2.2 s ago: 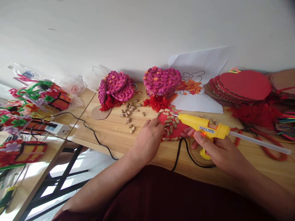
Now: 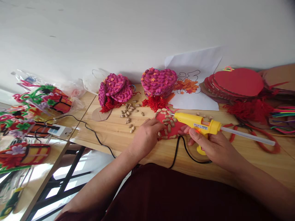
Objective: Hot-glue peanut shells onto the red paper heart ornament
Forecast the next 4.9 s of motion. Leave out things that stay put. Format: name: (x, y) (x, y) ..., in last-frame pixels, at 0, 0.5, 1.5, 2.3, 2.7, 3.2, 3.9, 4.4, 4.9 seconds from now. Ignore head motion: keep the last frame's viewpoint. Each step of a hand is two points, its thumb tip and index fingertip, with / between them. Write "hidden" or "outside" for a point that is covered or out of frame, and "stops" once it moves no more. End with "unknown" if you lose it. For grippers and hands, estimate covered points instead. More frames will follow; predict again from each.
yellow hot glue gun: (199, 125) (199, 125) (198, 124) (198, 124) (198, 124) (199, 125) (202, 121) (202, 122) (217, 131)
peanut shell: hidden hidden hidden hidden hidden hidden hidden (172, 123) (167, 118)
left hand: (158, 128)/(166, 128) (159, 127)/(163, 128) (161, 129)/(163, 130) (160, 128)/(166, 129) (158, 128)/(165, 130) (165, 132)/(168, 132) (169, 132)/(171, 135) (171, 125)/(169, 124) (166, 119)/(163, 122)
right hand: (189, 128)/(185, 133) (188, 128)/(185, 131) (187, 128)/(184, 130) (187, 128)/(184, 130) (188, 129)/(184, 129) (189, 129)/(190, 135) (191, 125)/(189, 130) (192, 125)/(187, 125) (207, 136)/(194, 140)

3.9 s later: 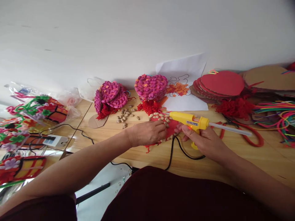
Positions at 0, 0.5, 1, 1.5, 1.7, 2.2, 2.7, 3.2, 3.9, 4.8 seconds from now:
yellow hot glue gun: (191, 122) (192, 122) (203, 130) (205, 128) (204, 125) (202, 128) (201, 126) (202, 126) (200, 133) (200, 133)
peanut shell: hidden (165, 125) (159, 121) (165, 129) (176, 133) (181, 140) (182, 139) (179, 134) (158, 126) (159, 127)
left hand: (163, 134)/(166, 137) (164, 127)/(162, 127) (158, 122)/(156, 125) (164, 128)/(162, 129) (174, 133)/(171, 133) (183, 141)/(178, 140) (184, 141)/(179, 140) (178, 138)/(173, 136) (158, 128)/(156, 128) (159, 129)/(157, 128)
right hand: (182, 126)/(180, 130) (182, 126)/(178, 126) (195, 135)/(184, 139) (190, 135)/(184, 138) (182, 136)/(185, 132) (182, 138)/(183, 137) (182, 136)/(184, 135) (182, 134)/(183, 134) (195, 139)/(187, 148) (192, 141)/(190, 153)

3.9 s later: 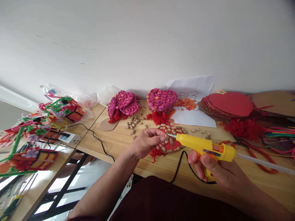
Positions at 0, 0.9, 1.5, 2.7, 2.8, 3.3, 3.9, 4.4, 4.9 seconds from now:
left hand: (167, 138)/(164, 138) (168, 140)/(165, 139) (166, 139)/(164, 139) (163, 134)/(162, 135) stops
right hand: (202, 153)/(193, 161) (199, 155)/(196, 167) (199, 154)/(196, 167) (197, 160)/(201, 180) (197, 160)/(201, 179) (195, 160)/(200, 178) (196, 160)/(202, 180) (195, 159)/(201, 178) (194, 156)/(197, 173)

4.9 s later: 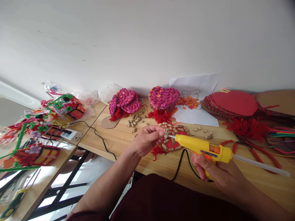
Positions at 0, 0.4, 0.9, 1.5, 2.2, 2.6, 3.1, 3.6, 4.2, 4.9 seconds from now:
yellow hot glue gun: (205, 150) (208, 136) (208, 135) (211, 134) (209, 134) (208, 134) (208, 134) (207, 134) (207, 135) (204, 136)
peanut shell: (165, 133) (160, 133) (165, 146) (174, 145) hidden hidden hidden hidden hidden hidden
left hand: (165, 132)/(163, 135) (161, 135)/(159, 134) (164, 146)/(162, 145) (173, 146)/(171, 145) (180, 143)/(177, 143) stops
right hand: (196, 155)/(199, 171) (198, 135)/(193, 141) (203, 135)/(193, 139) (205, 132)/(194, 137) (201, 133)/(193, 138) (200, 134)/(192, 139) (200, 135)/(190, 135) (200, 134)/(194, 141) (199, 134)/(192, 141) (198, 135)/(192, 144)

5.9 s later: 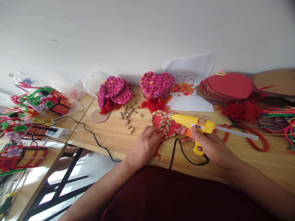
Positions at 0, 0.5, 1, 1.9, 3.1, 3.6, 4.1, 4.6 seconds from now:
left hand: (163, 139)/(166, 136) (164, 134)/(167, 135) (165, 133)/(169, 133) (163, 132)/(168, 134) (159, 142)/(168, 132) (161, 140)/(170, 132) (157, 139)/(168, 131) (159, 139)/(169, 131)

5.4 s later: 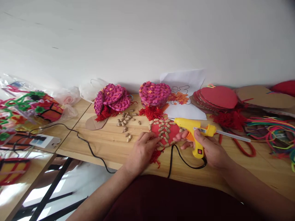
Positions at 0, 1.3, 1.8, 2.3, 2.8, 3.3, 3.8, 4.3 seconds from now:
yellow hot glue gun: (197, 130) hidden hidden (207, 124) (204, 126) stops
peanut shell: hidden (128, 138) (128, 138) (128, 138) (158, 141) (161, 139) (164, 137) (157, 142)
left hand: (157, 144)/(163, 139) (128, 143)/(131, 143) (119, 139)/(121, 138) (126, 135)/(126, 135) (153, 139)/(155, 140) (164, 139)/(162, 142) (162, 137)/(161, 138) (156, 144)/(156, 142)

